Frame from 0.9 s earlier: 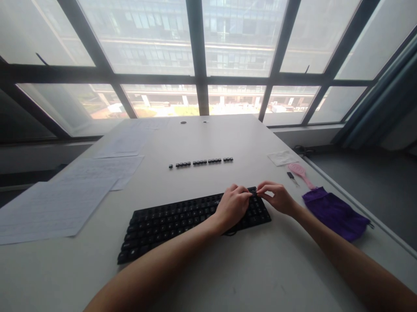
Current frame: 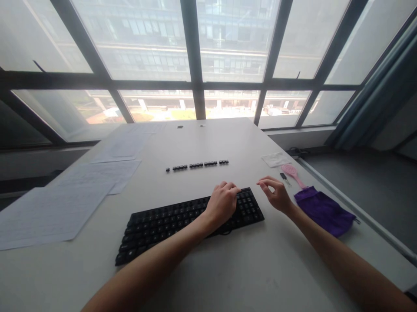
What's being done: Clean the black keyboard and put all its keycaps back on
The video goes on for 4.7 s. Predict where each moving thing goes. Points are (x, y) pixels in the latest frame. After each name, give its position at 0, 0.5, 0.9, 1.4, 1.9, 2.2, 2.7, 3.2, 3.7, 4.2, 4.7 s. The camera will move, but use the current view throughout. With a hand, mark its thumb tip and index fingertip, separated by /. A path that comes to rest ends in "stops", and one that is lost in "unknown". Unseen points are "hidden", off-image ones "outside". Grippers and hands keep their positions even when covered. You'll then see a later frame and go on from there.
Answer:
black keycap: (167, 170) (167, 170) (167, 170) (163, 173) (122, 214) (128, 219) (129, 220) (127, 223) (129, 226) (131, 224) hidden
black keycap: (175, 169) (175, 169) (175, 169) (169, 171) (145, 214) (147, 215) (147, 215) (147, 216) (146, 218) (145, 219) hidden
left hand: (235, 194)/(243, 192) (157, 180)/(159, 176) (160, 174)/(162, 170) (162, 174)/(165, 173) (123, 218)/(126, 214) (130, 223)/(134, 218) (129, 223)/(135, 219) (129, 224)/(136, 223) (126, 230)/(138, 228) (127, 229)/(138, 225) (150, 188)/(153, 184)
right hand: (261, 183)/(258, 188) (241, 173)/(238, 176) (182, 171)/(180, 172) (168, 171)/(168, 175) (146, 215)/(142, 218) (149, 214)/(144, 218) (148, 215)/(144, 219) (148, 215)/(144, 219) (148, 220)/(144, 227) (144, 221)/(145, 229) (177, 176)/(175, 175)

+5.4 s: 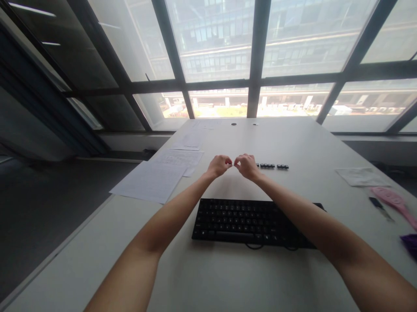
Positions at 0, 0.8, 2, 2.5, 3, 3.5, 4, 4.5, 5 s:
black keycap: (231, 165) (216, 202) (218, 203) (217, 204) (217, 204) (218, 203) hidden hidden hidden
black keycap: (235, 165) (221, 201) (223, 202) (222, 202) (222, 203) (222, 203) hidden hidden hidden
left hand: (231, 166)/(233, 165) (217, 201)/(219, 201) (217, 205)/(221, 206) (217, 205)/(221, 208) (217, 205)/(222, 207) (218, 205)/(221, 207) (217, 204)/(221, 203) (217, 201)/(221, 196) (243, 166)/(241, 162)
right hand: (237, 164)/(235, 167) (225, 200)/(222, 203) (224, 201)/(225, 208) (224, 202)/(223, 207) (223, 201)/(223, 209) (223, 201)/(223, 209) (224, 202)/(223, 207) (227, 200)/(224, 203) (252, 164)/(250, 163)

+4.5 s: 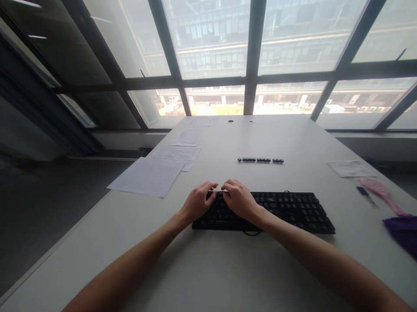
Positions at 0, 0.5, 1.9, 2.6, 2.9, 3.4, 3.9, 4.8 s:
black keycap: (239, 160) (239, 159) (226, 192) (227, 192) hidden hidden hidden hidden
black keycap: (244, 159) (244, 159) (231, 193) (231, 193) hidden hidden hidden hidden
black keycap: (247, 159) (247, 159) (247, 159) (247, 159) (247, 159) (245, 158) (241, 189) (239, 192)
black keycap: (250, 160) (250, 160) (250, 160) (250, 160) (250, 160) (249, 158) (248, 188) (242, 193)
left hand: (216, 192)/(219, 188) (240, 160)/(239, 156) (225, 193)/(229, 195) (226, 191)/(228, 195) (236, 163)/(237, 162) (246, 158)/(248, 157) (238, 189)/(242, 189) (238, 193)/(241, 197)
right hand: (225, 191)/(222, 194) (249, 158)/(247, 157) (232, 192)/(231, 196) (232, 193)/(232, 194) (253, 161)/(250, 160) (251, 158)/(248, 160) (248, 188)/(247, 189) (243, 193)/(242, 198)

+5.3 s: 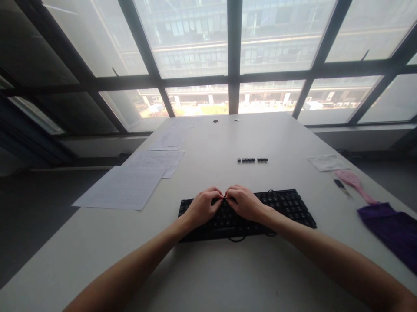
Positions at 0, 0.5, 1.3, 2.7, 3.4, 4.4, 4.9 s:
black keycap: (239, 160) (238, 160) (235, 195) (234, 197) hidden hidden hidden
black keycap: (244, 160) (243, 160) (240, 194) (241, 197) hidden hidden hidden
black keycap: (247, 160) (247, 160) (247, 160) (247, 160) (247, 160) (249, 192) (247, 194)
black keycap: (250, 160) (250, 160) (250, 160) (250, 160) (250, 160) (255, 190) (252, 194)
left hand: (222, 199)/(225, 203) (238, 161)/(239, 158) (233, 197)/(236, 197) (234, 198)/(238, 202) (239, 170)/(240, 166) (248, 193)/(251, 193) (246, 196)/(249, 198)
right hand: (228, 200)/(227, 204) (245, 160)/(244, 159) (242, 195)/(239, 195) (244, 199)/(243, 203) (257, 163)/(255, 162) (257, 190)/(256, 192) (253, 195)/(252, 197)

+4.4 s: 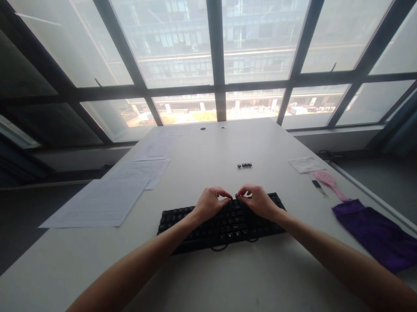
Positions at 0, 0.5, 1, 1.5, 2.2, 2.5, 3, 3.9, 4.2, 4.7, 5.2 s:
black keycap: (239, 166) (239, 166) (239, 166) (239, 166) (238, 165) (240, 181) (240, 200) (240, 202) (241, 201) hidden hidden
black keycap: (244, 165) (244, 165) (244, 165) (244, 165) (243, 164) (245, 176) (245, 198) (245, 199) (245, 199) hidden hidden
black keycap: (247, 165) (247, 165) (247, 165) (247, 165) (247, 165) (247, 165) (247, 165) (247, 165) (247, 165) (248, 164) (248, 183)
black keycap: (250, 165) (250, 165) (250, 165) (250, 165) (250, 165) (250, 165) (250, 165) (250, 165) (250, 165) (252, 164) (253, 183)
left hand: (230, 200)/(233, 200) (228, 203)/(231, 205) (228, 202)/(230, 209) (229, 203)/(232, 207) (238, 166)/(240, 166) (240, 181)/(241, 181) (237, 201)/(241, 202) (241, 202)/(242, 209) (241, 199)/(240, 203) (249, 165)/(249, 164) (249, 184)/(249, 183)
right hand: (239, 196)/(237, 199) (236, 202)/(234, 203) (235, 202)/(234, 208) (236, 205)/(234, 206) (244, 164)/(242, 167) (246, 175)/(245, 176) (247, 198)/(243, 199) (251, 203)/(245, 204) (251, 200)/(246, 203) (251, 165)/(249, 164) (253, 182)/(252, 183)

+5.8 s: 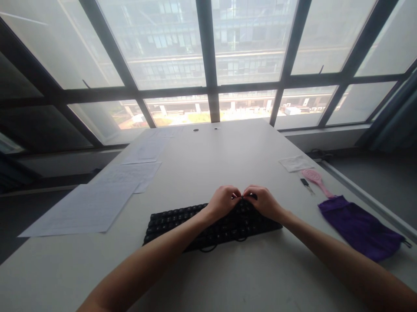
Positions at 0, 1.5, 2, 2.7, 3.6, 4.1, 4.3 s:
black keyboard: (214, 224) (220, 214) (238, 159) (257, 155) stops
purple cloth pouch: (358, 226) (358, 226) (358, 226) (359, 229) (211, 198) (114, 302) (149, 265)
left hand: (240, 198)/(243, 200) (166, 243)/(168, 231) (210, 173)/(212, 169) (221, 173)/(224, 165) outside/(142, 301) outside/(102, 282) outside/(141, 289)
right hand: (246, 197)/(244, 200) (260, 224)/(255, 228) (256, 162)/(257, 163) (330, 191)/(329, 184) (202, 204)/(205, 190) outside (160, 257)/(155, 240)

